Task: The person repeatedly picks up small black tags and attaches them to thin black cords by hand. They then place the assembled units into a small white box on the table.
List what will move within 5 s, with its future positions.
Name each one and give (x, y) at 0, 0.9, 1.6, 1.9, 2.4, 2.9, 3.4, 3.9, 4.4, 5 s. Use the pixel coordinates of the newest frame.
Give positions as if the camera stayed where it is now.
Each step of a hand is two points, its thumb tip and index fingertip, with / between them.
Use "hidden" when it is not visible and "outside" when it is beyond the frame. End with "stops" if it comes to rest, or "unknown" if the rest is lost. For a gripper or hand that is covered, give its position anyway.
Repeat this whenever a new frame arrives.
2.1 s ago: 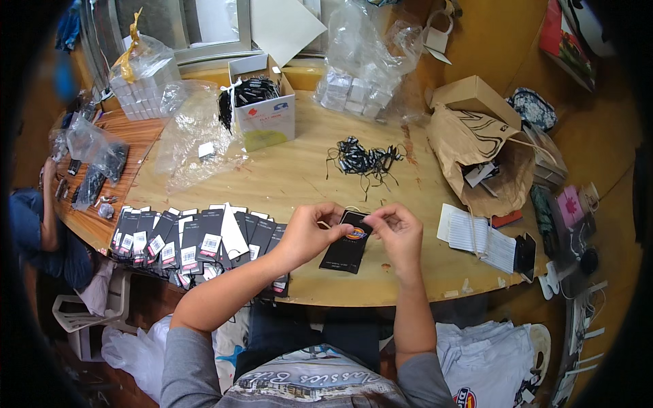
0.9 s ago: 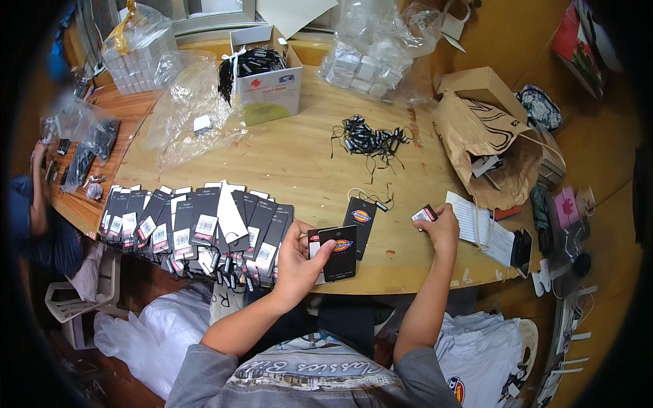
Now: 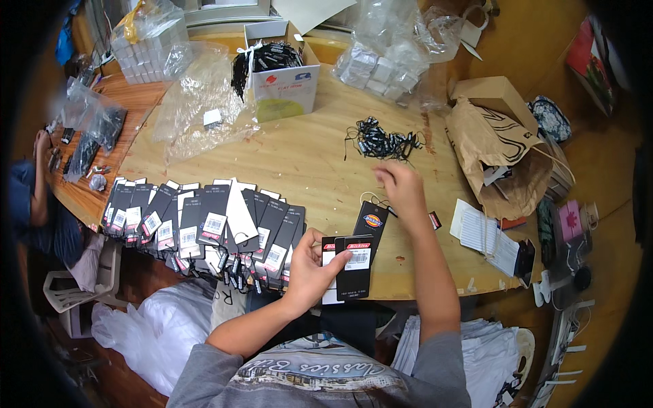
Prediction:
bunch of black and white hang tags: (348, 268) (342, 283) (356, 243) (382, 168) (297, 118) (339, 169) (311, 208) (278, 244) (265, 242) (300, 242)
thin black cord with plastic seal: hidden (423, 114) (414, 126) (391, 124) (342, 121) (345, 152) (348, 188) (351, 226) (350, 209) (379, 246)
left hand: (346, 252)/(330, 246) (340, 270)/(336, 256) (359, 229)/(360, 200) (391, 153)/(385, 142) (291, 93)/(293, 84) (337, 137)/(338, 133) (306, 169)/(314, 160) (264, 213)/(272, 202) (251, 211)/(257, 202) (295, 225)/(292, 208)
right hand: (375, 177)/(373, 174) (451, 68)/(447, 63) (442, 108)/(439, 105) (398, 123)/(390, 118) (376, 145)/(366, 149) (343, 164)/(342, 125) (327, 203)/(314, 183) (374, 241)/(366, 235) (442, 211)/(439, 207) (475, 247)/(474, 235)

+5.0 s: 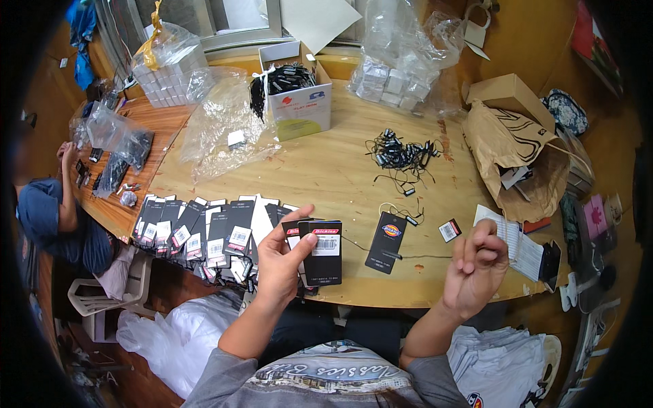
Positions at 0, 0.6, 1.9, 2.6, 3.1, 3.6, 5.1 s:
bunch of black and white hang tags: (319, 252) (329, 253) (314, 244) (335, 242) (347, 250) (343, 253) (359, 258)
thin black cord with plastic seal: (391, 254) (412, 218) (359, 234) (361, 256) (363, 257) (361, 267) hidden
left hand: (314, 236)/(311, 220) (321, 234)/(317, 230) (315, 232)/(300, 211) (342, 244)/(339, 229) (349, 257)/(360, 237) (344, 256)/(338, 248) (345, 255)/(353, 239)
right hand: (484, 252)/(483, 240) (421, 199)/(415, 197) (356, 234)/(357, 228) (363, 238)/(367, 237) (369, 237)/(377, 235) (365, 252)/(375, 251) (378, 255)/(387, 251)

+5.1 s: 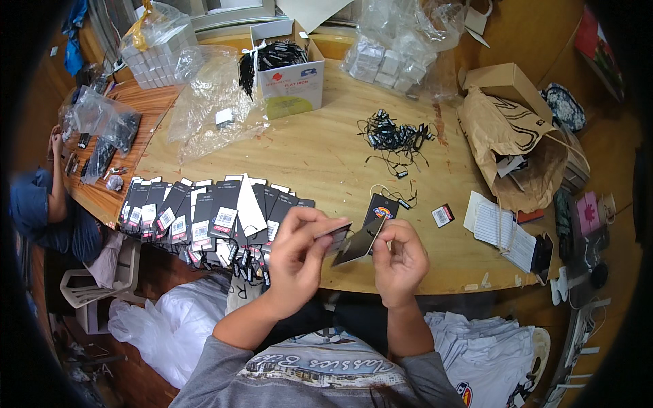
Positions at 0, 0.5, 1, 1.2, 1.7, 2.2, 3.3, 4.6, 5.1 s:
bunch of black and white hang tags: (349, 242) (349, 243) (355, 243) (353, 243) (343, 281) (345, 276) (342, 267) (360, 246) (345, 244)
thin black cord with plastic seal: hidden hidden hidden hidden hidden (373, 266) (387, 236) (400, 237) (421, 231)
left hand: (334, 239)/(343, 221) (338, 246)/(339, 238) (337, 254)/(346, 244) (338, 254)/(350, 242) (351, 252)/(349, 249) (284, 245)/(284, 239) (323, 239)/(331, 225) (321, 212)/(311, 213) (327, 213)/(331, 212)
right hand: (369, 239)/(378, 235) (356, 247)/(368, 242) (359, 246)/(369, 242) (359, 245)/(367, 241) (363, 253)/(370, 250) (396, 257)/(398, 252) (423, 235)/(426, 228) (409, 240)/(408, 227) (436, 235)/(425, 221)

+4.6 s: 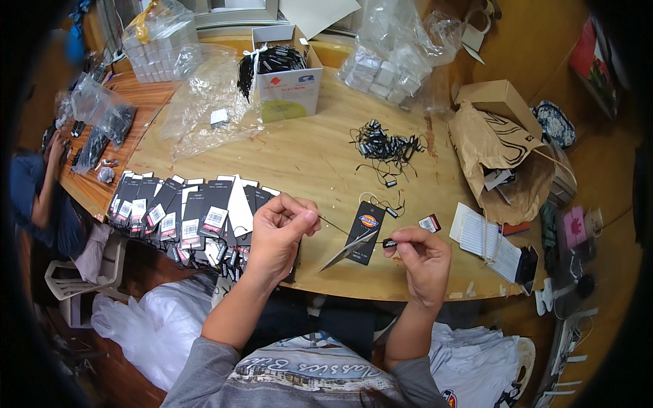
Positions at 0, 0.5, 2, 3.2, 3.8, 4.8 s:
bunch of black and white hang tags: (349, 250) (338, 246) (348, 268) hidden (204, 199) (204, 199)
thin black cord with plastic seal: (389, 243) (409, 237) (381, 255) (293, 260) hidden hidden
left hand: (313, 215)/(303, 216) (319, 217)/(322, 216) (367, 258)/(360, 219) (268, 281)/(269, 271) (169, 217)/(176, 190) (165, 31)/(163, 31)
right hand: (396, 246)/(397, 234) (424, 241)/(414, 228) (391, 248)/(387, 243) (302, 254)/(295, 245) (265, 257)/(254, 239) (394, 279)/(404, 267)

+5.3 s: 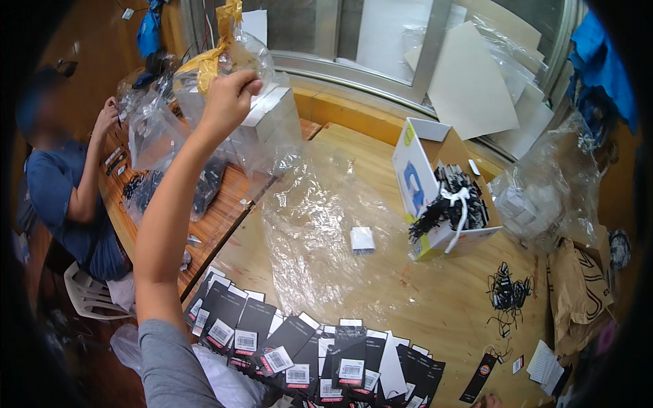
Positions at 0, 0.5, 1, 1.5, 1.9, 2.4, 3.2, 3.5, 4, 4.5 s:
wrapped stack of white cards: hidden hidden (253, 110) (229, 68) (334, 162) outside (482, 405) (479, 405) (485, 404) (475, 406)
clear bag of card stacks with yellow tape: (243, 110) (237, 114) (236, 111) (230, 119) (236, 113) stops
left hand: (259, 79)/(255, 79) (284, 102)/(274, 92) (280, 83)/(273, 70) (221, 47)/(213, 39) (308, 118)/(298, 59) (520, 406)/(532, 365) (502, 401)/(495, 370) (499, 397)/(489, 364) (511, 398)/(496, 359) (500, 394)/(487, 362)
right hand: (479, 403)/(488, 395) (479, 402)/(486, 396) (477, 401)/(485, 395) (477, 400)/(486, 394) (477, 405)/(484, 401) outside outside/(485, 407) outside/(492, 401) outside/(496, 405) outside

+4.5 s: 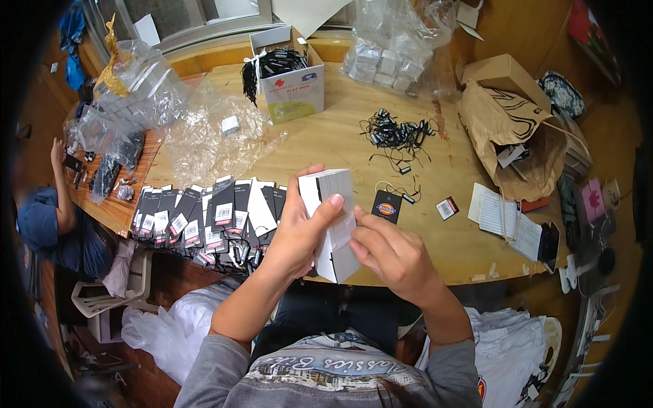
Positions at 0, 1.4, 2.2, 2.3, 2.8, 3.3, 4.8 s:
wrapped stack of white cards: (331, 224) (345, 254) (337, 287) (337, 290) (340, 306) (335, 308) (356, 314)
torn white paper wrapper strip: hidden hidden (324, 287) (325, 290) (343, 322) (339, 325) (404, 293)
left hand: (341, 195)/(322, 168) (348, 221)/(342, 200) (317, 248)/(359, 244) (317, 249)/(362, 247) (329, 298)/(350, 263) (328, 306)/(332, 266) (355, 317)/(338, 275)
right hand: (360, 243)/(361, 231) (370, 260)/(370, 238) (385, 304)/(380, 301) (375, 319)/(377, 310) (356, 330)/(369, 293) (365, 324)/(369, 317) (416, 280)/(413, 271)

